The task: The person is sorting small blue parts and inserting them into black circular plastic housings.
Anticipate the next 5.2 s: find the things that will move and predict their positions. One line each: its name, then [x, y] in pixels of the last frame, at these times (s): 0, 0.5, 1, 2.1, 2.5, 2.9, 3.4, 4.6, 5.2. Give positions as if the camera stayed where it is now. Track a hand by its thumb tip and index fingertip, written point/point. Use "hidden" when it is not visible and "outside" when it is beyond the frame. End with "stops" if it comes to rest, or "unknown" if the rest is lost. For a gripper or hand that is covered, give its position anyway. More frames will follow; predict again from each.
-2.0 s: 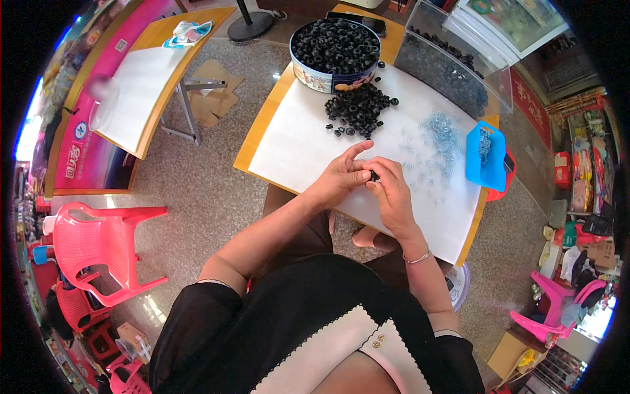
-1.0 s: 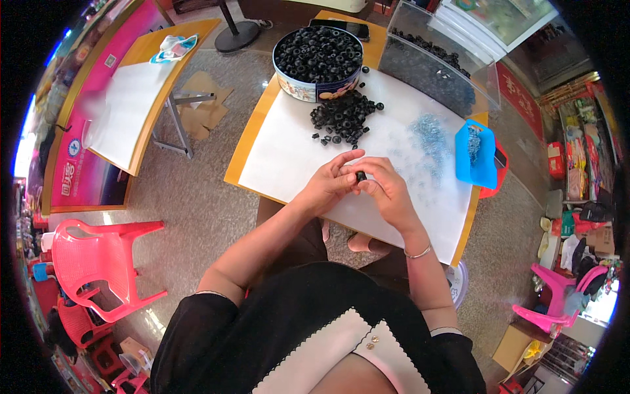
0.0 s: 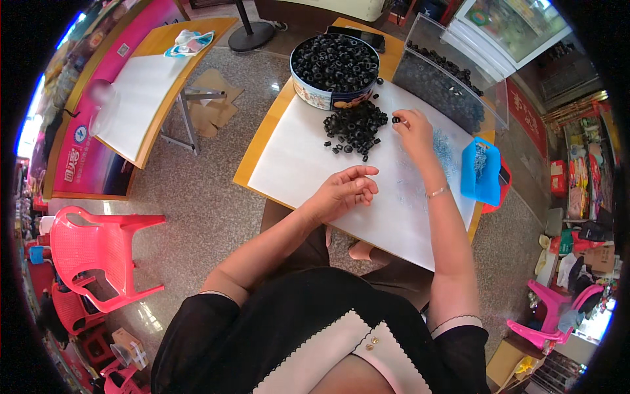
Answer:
black circular plastic housing: [396, 119] [370, 180] [365, 180] [371, 183] [367, 192] [350, 170] [354, 168] [364, 178] [370, 193]
small black plastic insert: [365, 159] [365, 159] [365, 159] [365, 159] [365, 159] [366, 157] [376, 165] [368, 179] hidden
left hand: [363, 181]/[375, 171] [359, 176]/[367, 171] [358, 177]/[366, 173] [363, 180]/[368, 176] [362, 186]/[369, 184] [343, 168]/[353, 164] [349, 166]/[358, 162] [360, 176]/[367, 170] [367, 189]/[372, 175]
right hand: [397, 126]/[394, 115] [371, 188]/[369, 171] [405, 189]/[407, 177] [384, 191]/[383, 182] [384, 189]/[387, 186] [368, 161]/[374, 159] [381, 168]/[379, 163] [373, 183]/[373, 176] [372, 200]/[372, 180]

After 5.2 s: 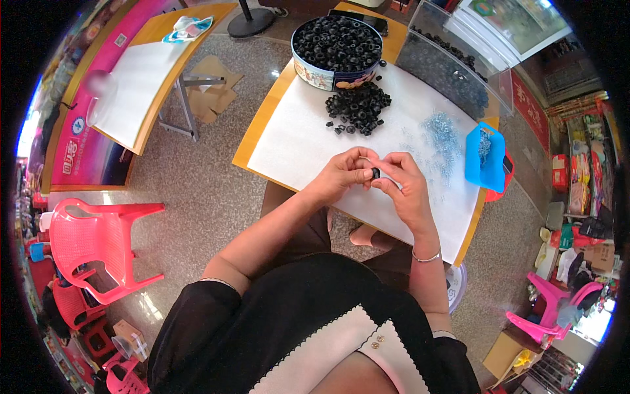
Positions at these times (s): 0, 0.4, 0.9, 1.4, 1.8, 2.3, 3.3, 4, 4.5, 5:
black circular plastic housing: [375, 173] [377, 177] [376, 176] [373, 170] [372, 168] [474, 79] hidden hidden hidden hidden
black circular plastic housing: hidden hidden hidden hidden hidden hidden [387, 92] [376, 166] [365, 160] [369, 162]
left hand: [370, 171]/[376, 158] [371, 176]/[373, 143] [371, 176]/[377, 147] [367, 170]/[374, 146] [366, 165]/[374, 145] [365, 160]/[375, 148] [362, 160]/[375, 151] [367, 165]/[377, 161] stops
right hand: [376, 182]/[376, 162] [374, 185]/[371, 168] [373, 184]/[371, 169] [371, 176]/[367, 162] [374, 180]/[372, 159] [472, 87]/[475, 76] [389, 96]/[388, 87] [380, 175]/[380, 159] [450, 199]/[452, 195] [415, 192]/[418, 188]

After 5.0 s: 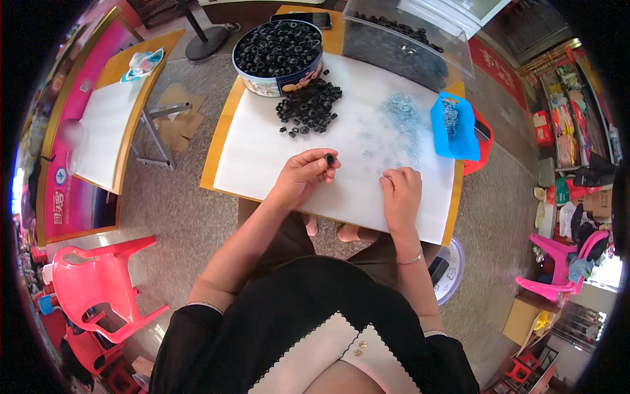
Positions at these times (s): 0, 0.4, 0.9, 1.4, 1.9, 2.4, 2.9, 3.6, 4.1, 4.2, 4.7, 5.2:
black circular plastic housing: [330, 159] [336, 161] [340, 165] [341, 165] [336, 156] [335, 154] [336, 158] [343, 173] [343, 173] [342, 173] [339, 167] [409, 19]
small black plastic insert: hidden hidden hidden hidden [339, 114] [338, 152] hidden hidden hidden hidden hidden hidden
left hand: [324, 161]/[334, 153] [329, 163]/[340, 156] [337, 168]/[346, 161] [338, 168]/[347, 161] [329, 158]/[339, 151] [328, 157]/[336, 149] [333, 162]/[341, 153] [339, 174]/[333, 135] [339, 174]/[334, 137] [337, 173]/[332, 136] [333, 169]/[335, 137] [330, 161]/[340, 143]
right hand: [385, 179]/[388, 174] [347, 164]/[350, 159] [347, 169]/[347, 166] [344, 167]/[346, 162] [344, 116]/[342, 111] [341, 156]/[341, 148] [342, 165]/[340, 159] [342, 186]/[335, 168] [340, 184]/[332, 166] [339, 182]/[331, 165] [337, 177]/[333, 160] [405, 31]/[410, 20]

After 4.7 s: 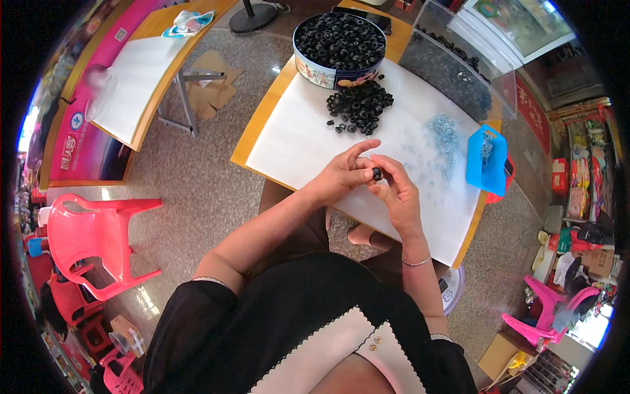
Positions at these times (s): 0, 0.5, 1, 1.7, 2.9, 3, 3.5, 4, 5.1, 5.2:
black circular plastic housing: [377, 173] [471, 49] hidden hidden hidden hidden hidden hidden hidden hidden
black circular plastic housing: [351, 128] [351, 128] [351, 128] [371, 156] [367, 161] [366, 159] [365, 161] [372, 164] stops
left hand: [371, 174]/[376, 143] [370, 165]/[380, 149] [368, 162]/[377, 158] [361, 152]/[370, 148] [364, 161]/[370, 157] [361, 159]/[368, 155] [359, 158]/[368, 153] [364, 164]/[373, 158] [366, 159]/[375, 156] [364, 158]/[374, 155]
right hand: [374, 183]/[373, 166] [465, 60]/[471, 50] [365, 130]/[362, 123] [374, 162]/[373, 149] [421, 177]/[424, 167] [451, 187]/[454, 180] [435, 206]/[437, 202] [386, 174]/[387, 168] [396, 159]/[398, 156] [391, 160]/[392, 156]

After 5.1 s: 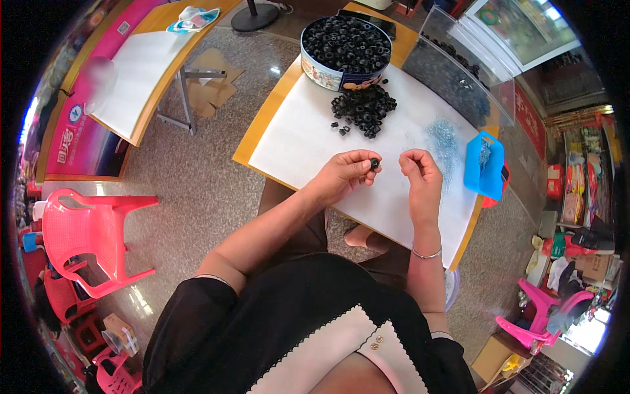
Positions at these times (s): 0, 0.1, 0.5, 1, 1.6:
black circular plastic housing: [374, 164] [373, 162] [373, 178] [371, 176] [375, 161]
small black plastic insert: hidden hidden [334, 125] [338, 116] [384, 162]
left hand: [369, 161]/[378, 158] [367, 160]/[377, 157] [366, 175]/[378, 174] [363, 172]/[375, 171] [368, 160]/[376, 155]
right hand: [398, 162]/[400, 159] [394, 163]/[395, 159] [375, 137]/[374, 131] [349, 117]/[347, 114] [386, 167]/[385, 158]

